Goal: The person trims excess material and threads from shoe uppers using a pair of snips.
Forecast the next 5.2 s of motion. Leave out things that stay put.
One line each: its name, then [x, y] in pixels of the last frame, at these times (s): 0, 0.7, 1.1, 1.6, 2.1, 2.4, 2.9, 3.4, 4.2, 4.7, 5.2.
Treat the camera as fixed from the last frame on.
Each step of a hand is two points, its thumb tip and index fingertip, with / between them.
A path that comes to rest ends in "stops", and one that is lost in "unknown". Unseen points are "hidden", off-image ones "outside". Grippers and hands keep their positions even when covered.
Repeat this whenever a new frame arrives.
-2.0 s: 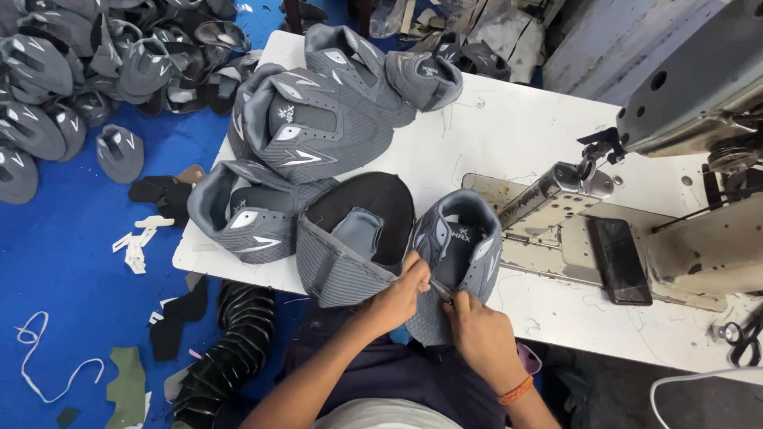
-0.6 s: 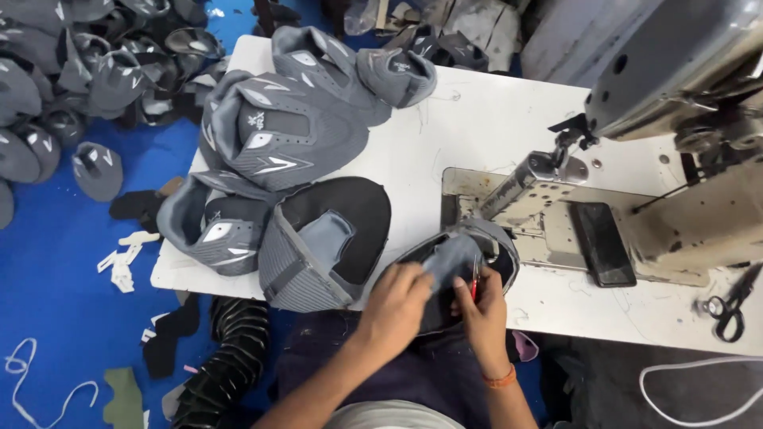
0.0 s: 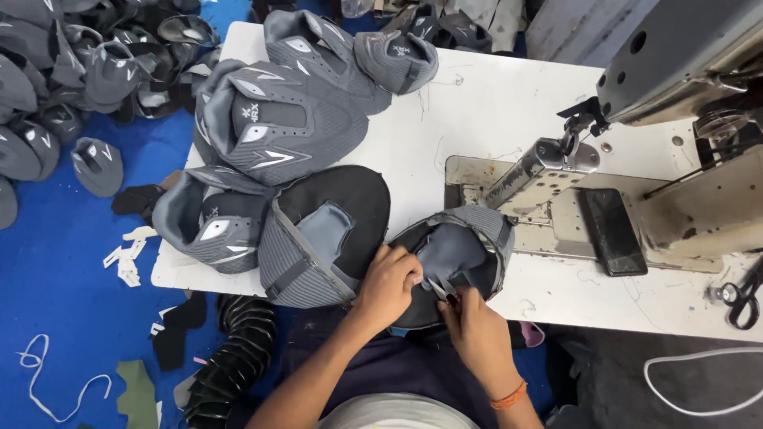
red-handled thread snips: [442, 290] [436, 289] [435, 286] [426, 278] [428, 283] [429, 278] [429, 278] [428, 279] [434, 282] [438, 273] [434, 223]
left hand: [416, 276]/[415, 275] [421, 271]/[414, 271] [420, 273]/[415, 272] [404, 276]/[401, 266] [413, 281]/[410, 281] [419, 293]/[418, 295] [399, 253]/[412, 242] [387, 246]/[394, 243] [432, 241]/[445, 224] [419, 209]/[414, 211] [419, 218]/[413, 223]
right hand: [442, 306]/[459, 296] [442, 307]/[459, 299] [440, 297]/[454, 296] [430, 291]/[446, 280] [427, 293]/[443, 283] [433, 288]/[444, 282] [428, 292]/[443, 279] [428, 293]/[442, 278] [429, 294]/[444, 280] [436, 290]/[450, 277] [431, 240]/[445, 232]

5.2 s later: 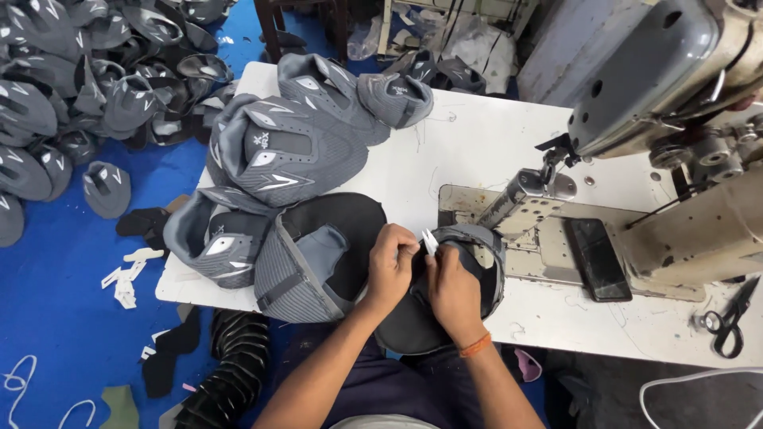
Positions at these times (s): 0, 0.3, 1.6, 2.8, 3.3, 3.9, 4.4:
red-handled thread snips: [430, 244] [439, 248] [502, 324] hidden hidden [469, 318] [446, 254]
grey shoe upper: [441, 286] [441, 288] [443, 283] [452, 302] [86, 24] hidden hidden
grey shoe upper: [318, 255] [318, 255] [318, 255] [318, 255] [318, 255] [332, 250] [388, 232]
left hand: [417, 238]/[410, 242] [382, 233]/[377, 233] [428, 358]/[437, 353] [408, 350]/[425, 330] [138, 172]/[118, 152] [322, 321]/[269, 254] [310, 295]/[288, 243]
right hand: [427, 260]/[441, 252] [439, 259]/[443, 254] [485, 316]/[504, 311] unknown

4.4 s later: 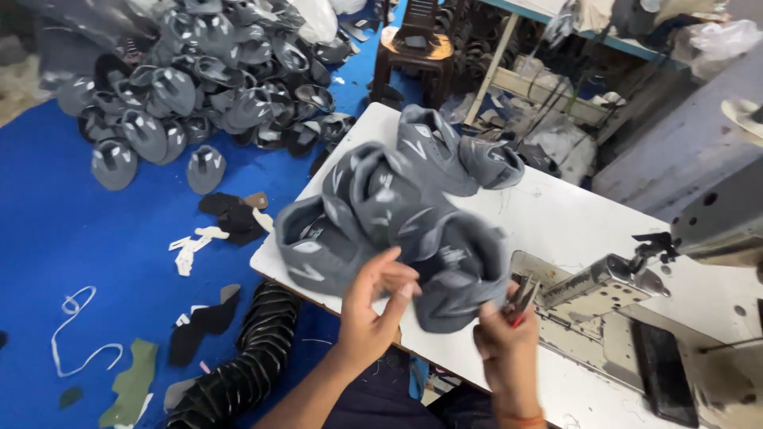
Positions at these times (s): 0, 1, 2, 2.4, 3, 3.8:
red-handled thread snips: [522, 303] [516, 324] [457, 319] [457, 315] [446, 313] [449, 310]
grey shoe upper: [459, 272] [468, 273] [450, 288] [449, 287] [452, 287] [458, 285]
left hand: [408, 292]/[399, 245] [471, 366]/[470, 317] [425, 309]/[424, 302] [444, 319]/[432, 305] [425, 308]/[424, 303] [413, 289]/[410, 270]
right hand: [483, 302]/[487, 285] [519, 332]/[515, 325] [453, 330]/[467, 317] [452, 326]/[471, 309] [445, 328]/[461, 314] [444, 322]/[460, 310]

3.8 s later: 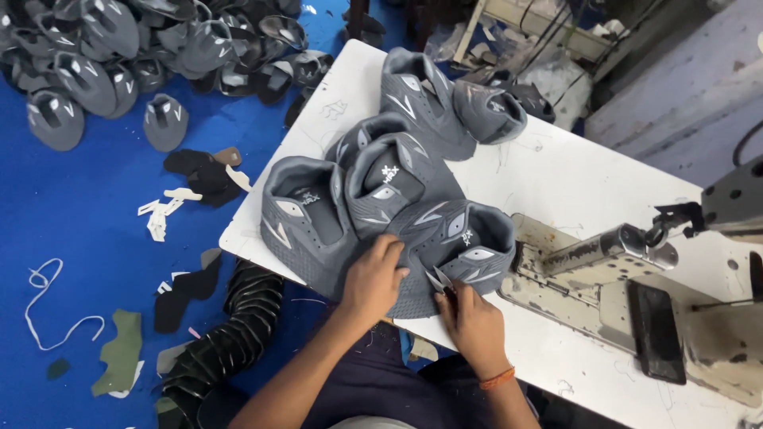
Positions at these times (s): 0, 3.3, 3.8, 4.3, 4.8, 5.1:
red-handled thread snips: [442, 284] hidden hidden [493, 278] [467, 304] [461, 302]
grey shoe upper: [451, 253] [463, 239] [469, 250] [476, 260] [473, 273] [471, 270]
left hand: [403, 265]/[400, 245] [459, 275]/[455, 272] [450, 289]/[447, 284] [445, 292]/[445, 283] [451, 281]/[447, 277] [452, 281]/[447, 278]

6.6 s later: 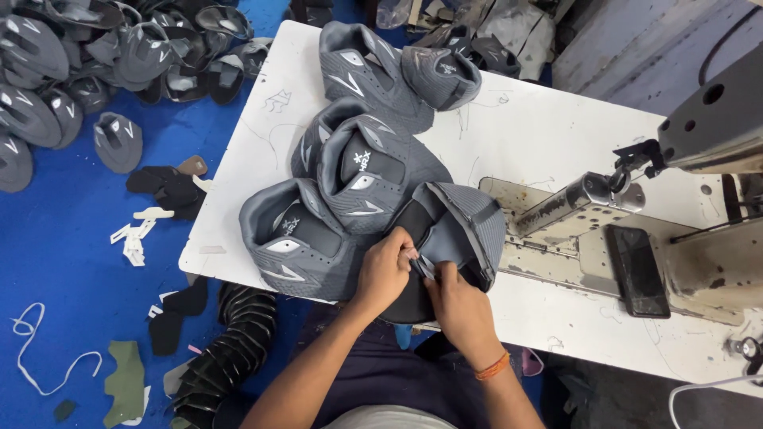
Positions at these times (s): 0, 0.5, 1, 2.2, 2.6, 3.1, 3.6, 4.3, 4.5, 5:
red-handled thread snips: [426, 269] [427, 269] [452, 271] [416, 218] [407, 206] [421, 211] [443, 238] [498, 266] [512, 273] [502, 277]
grey shoe upper: [441, 248] [440, 247] [448, 250] [425, 261] [424, 257] [427, 257] [444, 283] [445, 280] stops
left hand: [410, 249]/[407, 245] [402, 246]/[401, 247] [429, 244]/[417, 228] [388, 223]/[386, 229] [396, 229]/[393, 233] [318, 228]/[316, 226] [362, 235]/[362, 233] [497, 280]/[486, 272] [481, 283]/[477, 288] [478, 291]/[473, 300]
right hand: [428, 281]/[442, 271] [430, 279]/[443, 272] [444, 286]/[462, 278] [412, 230]/[430, 220] [405, 221]/[421, 213] [419, 226]/[431, 217] [440, 251]/[453, 240] [525, 286]/[536, 278] [506, 283]/[513, 275] [495, 287]/[509, 279]

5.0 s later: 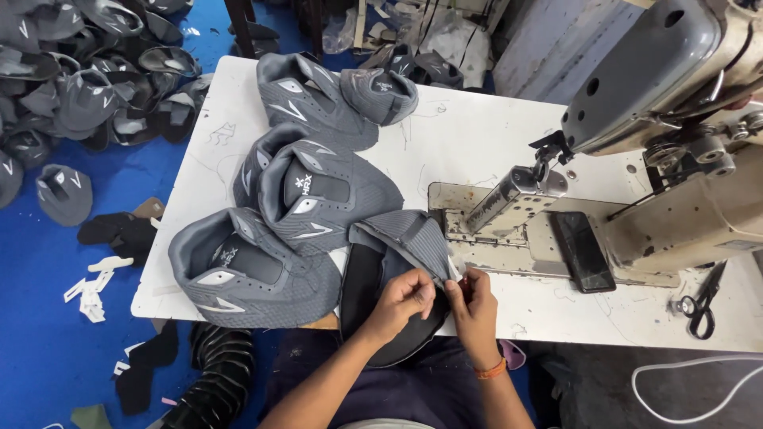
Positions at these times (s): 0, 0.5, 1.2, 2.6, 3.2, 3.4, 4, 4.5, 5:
red-handled thread snips: [455, 273] [455, 267] [457, 304] [466, 260] [470, 259] [467, 260] [455, 263] [452, 269] [467, 273]
grey shoe upper: [396, 284] [388, 282] [390, 279] [405, 259] [407, 258] [406, 259] [404, 257] stops
left hand: [431, 289]/[428, 298] [432, 303]/[432, 301] [418, 285]/[427, 287] [403, 253]/[378, 224] [355, 332]/[378, 315] [374, 329]/[379, 317] [357, 286]/[360, 286] [401, 339]/[393, 289] [394, 340]/[412, 302]
right hand: [450, 283]/[462, 273] [448, 278]/[464, 271] [455, 319]/[468, 304] [454, 254]/[459, 256] [458, 254]/[464, 253] [453, 255]/[465, 256] [410, 286]/[460, 245] [436, 271]/[455, 254] [455, 271]/[463, 266]

